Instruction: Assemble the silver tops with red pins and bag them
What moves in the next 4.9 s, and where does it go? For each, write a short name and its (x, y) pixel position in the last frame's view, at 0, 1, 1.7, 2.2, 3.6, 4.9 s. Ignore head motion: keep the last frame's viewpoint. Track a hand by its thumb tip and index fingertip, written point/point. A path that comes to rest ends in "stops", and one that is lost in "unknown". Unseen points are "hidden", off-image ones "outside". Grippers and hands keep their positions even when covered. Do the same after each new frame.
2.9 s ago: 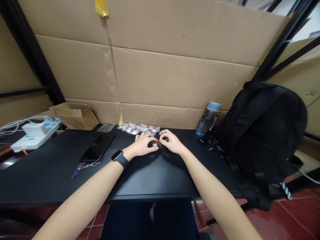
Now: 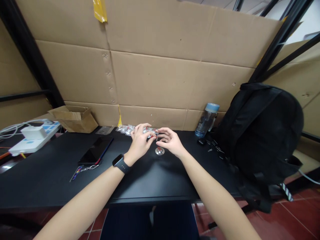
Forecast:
silver top with red pin: (160, 151) (160, 151) (160, 151) (158, 152) (160, 135) (155, 139)
silver top disc: (157, 136) (156, 137) (156, 141) (149, 153) (153, 137) (148, 137)
left hand: (155, 136)/(155, 138) (153, 138)/(154, 138) (157, 148)/(157, 146) (149, 150)/(147, 151) (150, 136)/(151, 138) (152, 137)/(152, 138)
right hand: (158, 144)/(159, 131) (157, 141)/(158, 139) (157, 144)/(158, 146) (161, 150)/(158, 150) (163, 134)/(163, 135) (156, 139)/(156, 133)

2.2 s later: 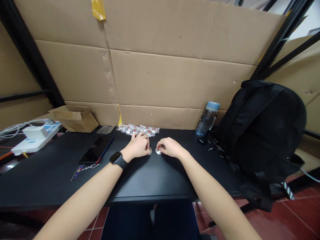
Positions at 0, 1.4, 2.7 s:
silver top with red pin: (158, 151) (160, 133) (155, 138)
silver top disc: (150, 151) (153, 135) (148, 136)
left hand: (150, 149)/(147, 150) (150, 135)/(151, 137) (152, 136)/(152, 137)
right hand: (162, 149)/(158, 149) (163, 133)/(163, 134) (156, 138)/(156, 132)

